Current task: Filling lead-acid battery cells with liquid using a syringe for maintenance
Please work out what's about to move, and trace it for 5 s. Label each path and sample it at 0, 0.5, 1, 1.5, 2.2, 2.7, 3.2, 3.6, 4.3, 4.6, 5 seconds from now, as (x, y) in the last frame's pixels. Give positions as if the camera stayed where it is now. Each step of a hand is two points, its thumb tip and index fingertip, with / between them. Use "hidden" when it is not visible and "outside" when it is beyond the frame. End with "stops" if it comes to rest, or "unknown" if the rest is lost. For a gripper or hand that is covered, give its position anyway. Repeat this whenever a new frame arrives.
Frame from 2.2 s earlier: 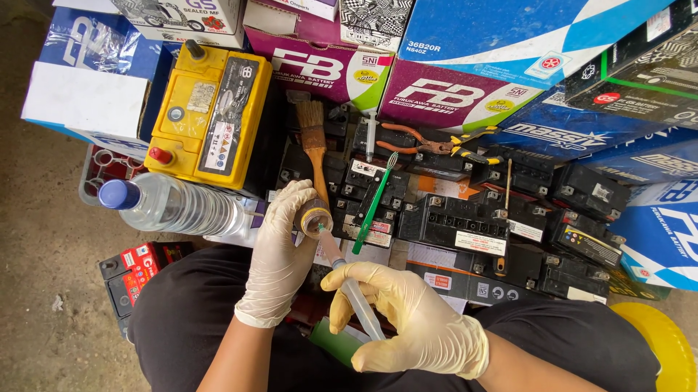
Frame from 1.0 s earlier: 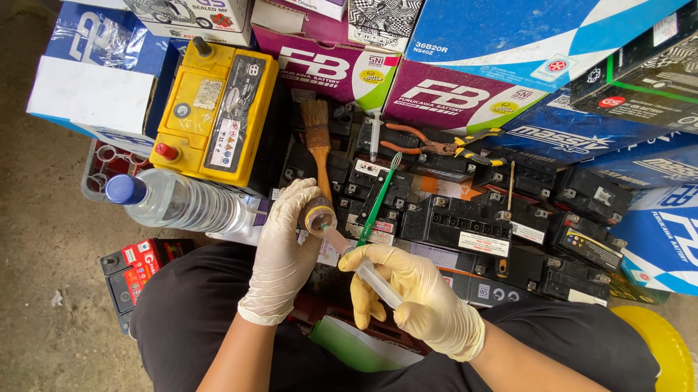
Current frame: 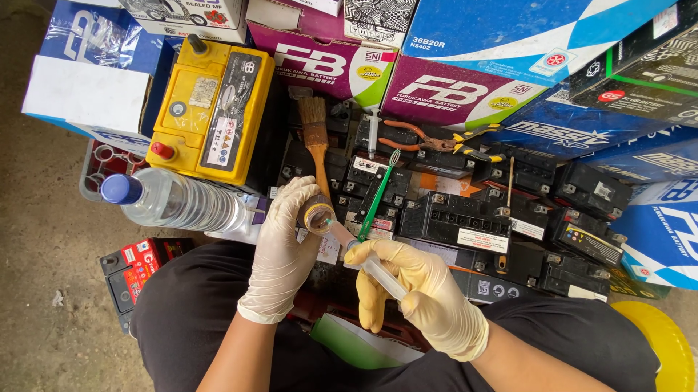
right hand: (410, 304)/(349, 260) (420, 303)/(355, 259) (425, 311)/(355, 264) (417, 296)/(346, 262) (410, 295)/(353, 260) (419, 279)/(360, 253) (411, 278)/(358, 257) (410, 281)/(358, 259) (396, 283)/(345, 260) (398, 281)/(352, 261) (406, 275)/(359, 259)

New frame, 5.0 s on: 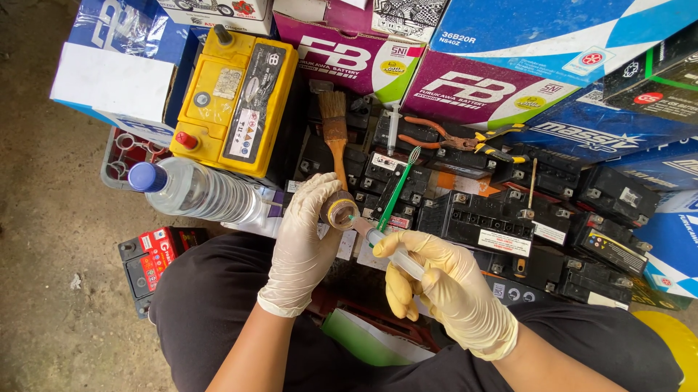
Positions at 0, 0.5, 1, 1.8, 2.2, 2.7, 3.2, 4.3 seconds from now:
right hand: (430, 274)/(378, 256) (438, 278)/(385, 258) (428, 277)/(382, 258) (420, 274)/(377, 263) (419, 271)/(378, 263) (433, 264)/(366, 244) (428, 265)/(375, 248) (419, 267)/(372, 250)

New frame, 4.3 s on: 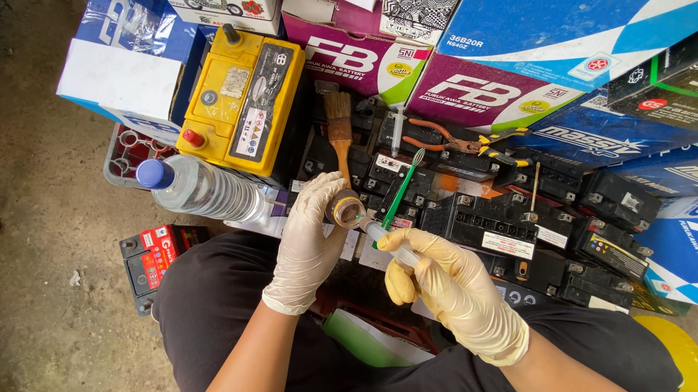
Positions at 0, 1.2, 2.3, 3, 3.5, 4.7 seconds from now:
large clear syringe with needle: (397, 249) (391, 259) (379, 260) (380, 255) (385, 252) (376, 237)
right hand: (425, 267)/(377, 249) (399, 285)/(371, 267) (398, 284)/(362, 271) (398, 268)/(368, 265) (401, 258)/(373, 263) (386, 234)/(366, 247)

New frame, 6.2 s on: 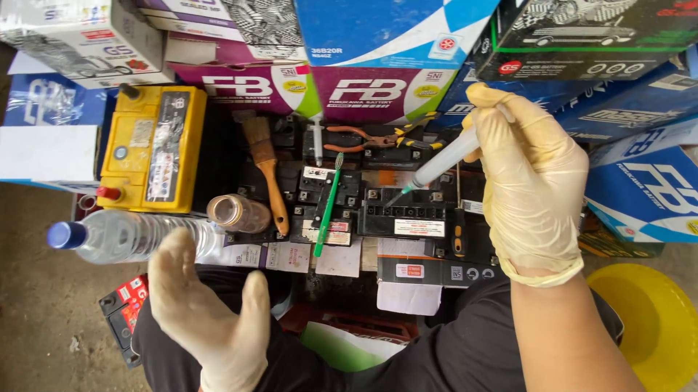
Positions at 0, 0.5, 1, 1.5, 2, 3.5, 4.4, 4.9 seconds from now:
large clear syringe with needle: (453, 154) (435, 152) (423, 154) (387, 172) (384, 181) (394, 171) stops
left hand: (253, 277)/(157, 253) (378, 163)/(372, 122) (374, 159)/(370, 123) (396, 196)/(413, 166) (393, 204)/(404, 177) (399, 194)/(402, 188) (394, 195)/(402, 181) (396, 196)/(402, 190)
right hand: (487, 115)/(482, 93) (443, 132)/(440, 109) (428, 137)/(426, 118) (386, 174)/(386, 143) (388, 178)/(380, 167) (392, 152)/(384, 144) stops

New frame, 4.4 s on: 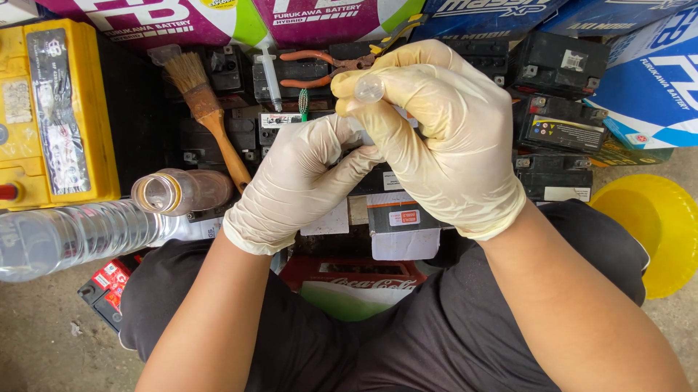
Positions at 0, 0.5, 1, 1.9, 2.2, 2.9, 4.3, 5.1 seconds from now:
large clear syringe with needle: (366, 118) (369, 120) (369, 123) (376, 128) (378, 125) (375, 119) (376, 120) (377, 126)
left hand: (379, 150)/(388, 128) (383, 151)/(390, 142) (381, 157)/(390, 138) (364, 129)/(381, 72) (369, 121)/(396, 102) (368, 115)/(397, 94) (372, 114)/(397, 111) (371, 130)/(397, 116)
right hand: (360, 95)/(352, 90) (367, 97)/(354, 88) (367, 97)/(353, 92) (379, 113)/(344, 79) (379, 103)/(343, 55) (372, 88)/(353, 81) (367, 92)/(352, 55) (372, 105)/(347, 62)

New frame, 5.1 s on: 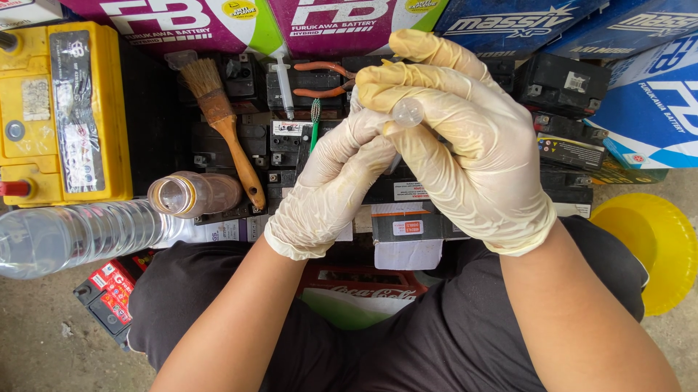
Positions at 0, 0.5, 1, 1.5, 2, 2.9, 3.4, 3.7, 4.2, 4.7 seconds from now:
large clear syringe with needle: (398, 139) (402, 144) (400, 140) (400, 135) (393, 142) (425, 131) (273, 238) (260, 236) (247, 231) (242, 228)
left hand: (390, 142)/(414, 130) (393, 150)/(413, 127) (385, 140)/(414, 108) (387, 143)/(412, 109) (383, 145)/(405, 112) (332, 295)/(349, 241) (207, 228)/(262, 204) (212, 205)/(265, 201) (204, 205)/(251, 200) (193, 204)/(249, 201)
right hand: (399, 120)/(375, 78) (409, 124)/(377, 97) (403, 112)/(373, 93) (405, 103)/(371, 89) (401, 117)/(370, 104) (560, 87)/(508, 59) (334, 287)/(309, 182) (256, 294)/(261, 213) (271, 257)/(257, 214) (273, 241)/(254, 212)

